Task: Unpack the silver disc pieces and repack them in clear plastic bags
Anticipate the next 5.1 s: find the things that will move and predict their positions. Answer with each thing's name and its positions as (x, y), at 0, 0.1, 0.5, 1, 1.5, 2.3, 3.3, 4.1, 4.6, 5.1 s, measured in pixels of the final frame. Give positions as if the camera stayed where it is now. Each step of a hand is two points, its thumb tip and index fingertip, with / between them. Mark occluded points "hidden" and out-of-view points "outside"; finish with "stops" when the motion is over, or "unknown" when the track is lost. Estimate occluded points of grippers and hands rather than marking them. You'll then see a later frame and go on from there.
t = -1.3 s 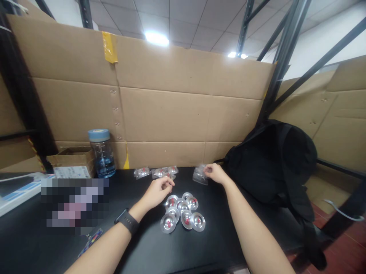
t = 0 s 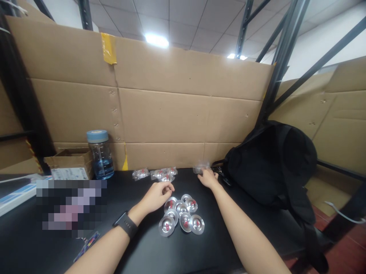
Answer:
clear plastic bag: (166, 178) (166, 178) (166, 178) (166, 178) (168, 180) (171, 183) (179, 184) (174, 174) (213, 153) (198, 168)
silver disc: (165, 179) (165, 179) (165, 179) (165, 179) (168, 180) (171, 183) (178, 188) (176, 196) stops
left hand: (171, 191)/(174, 193) (170, 192)/(174, 193) (171, 188)/(173, 188) (169, 189)/(171, 182) (164, 189)/(168, 177) (166, 190)/(172, 177) (172, 188)/(174, 187) (170, 178)/(168, 175) (167, 181)/(169, 178) (166, 182)/(170, 182)
right hand: (199, 175)/(200, 171) (199, 175)/(200, 171) (201, 174)/(203, 173) (196, 173)/(198, 175) (202, 169)/(203, 171) (177, 185)/(173, 181) (180, 173)/(178, 178) (180, 173)/(183, 168) (217, 159)/(217, 156) (208, 172)/(204, 168)

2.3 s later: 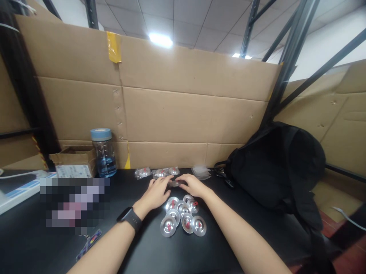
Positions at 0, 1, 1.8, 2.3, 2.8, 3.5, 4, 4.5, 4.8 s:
clear plastic bag: (173, 183) (181, 184) (177, 174) (216, 154) (201, 169) (201, 168) (200, 170) stops
silver disc: (173, 183) (180, 188) (178, 196) stops
left hand: (168, 190)/(174, 177) (174, 188)/(176, 187) (172, 178)/(171, 175) (169, 180)/(171, 178) (169, 182)/(172, 182) unknown
right hand: (180, 185)/(175, 181) (183, 174)/(181, 178) (182, 173)/(186, 168) (220, 159)/(220, 157) (210, 173)/(206, 169) (208, 173)/(204, 166) (204, 174)/(204, 171) (206, 172)/(206, 171) (205, 169)/(204, 170)

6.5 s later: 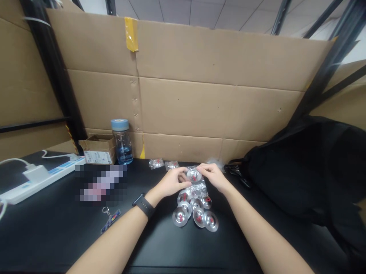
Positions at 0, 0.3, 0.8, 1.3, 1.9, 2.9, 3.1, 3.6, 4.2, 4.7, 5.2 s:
clear plastic bag: (196, 181) (195, 178) (190, 171) (214, 165) (217, 165) (223, 166) (223, 166) (223, 166) (223, 166) hidden hidden
clear plastic bag: (172, 164) (172, 164) (172, 164) (172, 164) (175, 165) (182, 172) (190, 170) (195, 177) (192, 174) (192, 171) (220, 157)
silver disc: (194, 177) (190, 189) (190, 189) (190, 189) (190, 189) (190, 189) (190, 189) hidden hidden hidden hidden
silver disc: (172, 164) (172, 164) (172, 164) (172, 164) (175, 165) (182, 172) (190, 170) (194, 176) (193, 194) stops
left hand: (192, 185)/(192, 175) (191, 182)/(191, 180) (186, 171)/(182, 164) (174, 176)/(179, 175) (177, 176)/(179, 167) (180, 170)/(184, 167) (188, 171)/(189, 167) (193, 188)/(193, 167) (190, 175)/(190, 173) (189, 170)/(188, 169) (175, 170)/(179, 170)
right hand: (198, 168)/(196, 176) (197, 167)/(194, 173) (195, 172)/(198, 165) (221, 168)/(220, 168) (217, 169)/(218, 167) (202, 170)/(200, 166) (192, 172)/(190, 162) (197, 170)/(196, 171) (200, 167)/(199, 164) (199, 168)/(200, 160) (227, 159)/(226, 158)

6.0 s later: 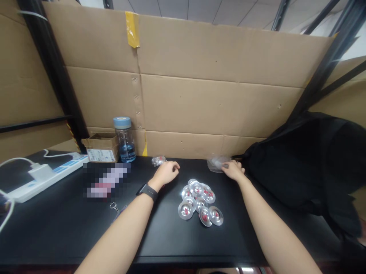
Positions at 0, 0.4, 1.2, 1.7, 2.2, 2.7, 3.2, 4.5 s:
clear plastic bag: (158, 161) (166, 162) (193, 170) (198, 169) (198, 165) (220, 163) (218, 164) (225, 164)
silver disc: (158, 161) (170, 164) (193, 170) (197, 177) (196, 183) (196, 183) (196, 183) (197, 170)
left hand: (176, 171)/(179, 169) (166, 166)/(169, 161) (196, 181)/(195, 158) (195, 177)/(195, 174) (191, 167)/(191, 167) (164, 160)/(167, 159) (158, 177)/(159, 174) (186, 169)/(187, 169)
right hand: (222, 168)/(222, 165) (227, 160)/(226, 159) (200, 167)/(200, 169) (204, 164)/(205, 167) (203, 165)/(204, 160) (227, 165)/(229, 164) (226, 160)/(226, 155) (193, 178)/(191, 166)

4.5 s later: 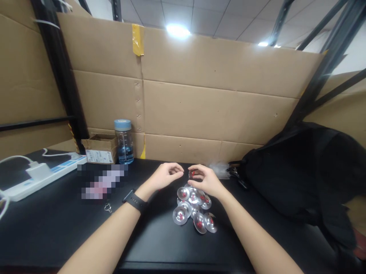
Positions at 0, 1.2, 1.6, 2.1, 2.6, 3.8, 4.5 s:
silver disc: (194, 196) (194, 196) (185, 194) (184, 183) (182, 186) (208, 184) hidden
silver disc: (193, 174) (208, 182) hidden hidden hidden hidden hidden
small red piece: (193, 174) (162, 185) hidden hidden hidden hidden hidden
small red piece: hidden hidden (187, 195) (183, 184) hidden (164, 182) hidden
left hand: (183, 173)/(184, 173) (160, 187)/(163, 185) (168, 179)/(169, 179) (183, 181)/(184, 182) (187, 188)/(187, 189) (163, 185)/(164, 182) (173, 178)/(173, 178)
right hand: (189, 183)/(188, 170) (203, 183)/(200, 178) (184, 203)/(180, 198) (187, 182)/(185, 181) (185, 186)/(184, 184) (208, 179)/(205, 178) (194, 187)/(194, 185)

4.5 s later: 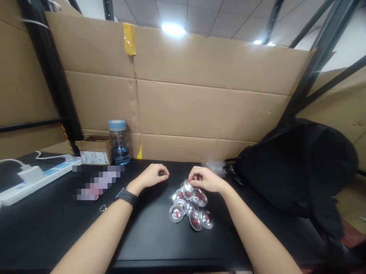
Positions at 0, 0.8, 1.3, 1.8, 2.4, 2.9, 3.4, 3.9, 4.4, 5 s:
silver disc: (188, 188) (184, 177) (206, 181) (206, 182) hidden hidden hidden hidden hidden hidden
silver disc: hidden hidden (188, 194) (188, 194) (188, 194) (188, 182) (184, 177) (209, 183) (208, 182) hidden
small red piece: hidden (182, 176) (158, 176) (161, 179) hidden hidden hidden hidden hidden hidden
small red piece: hidden hidden (188, 195) (188, 195) (187, 195) (190, 181) (176, 179) (164, 177) (161, 180) (162, 182)
left hand: (169, 177)/(169, 177) (182, 179)/(181, 177) (156, 175)/(157, 175) (161, 180)/(161, 178) (163, 177)/(163, 176) (183, 178)/(184, 179) (186, 181)/(185, 180) (161, 179)/(162, 178) (158, 178)/(158, 178) (163, 183)/(163, 181)
right hand: (189, 184)/(189, 183) (181, 185)/(184, 177) (203, 181)/(203, 176) (206, 190)/(205, 183) (190, 197)/(189, 189) (189, 179)/(191, 182) (183, 181)/(189, 180) (206, 184)/(208, 175) (207, 189)/(205, 180) (199, 195)/(194, 186)

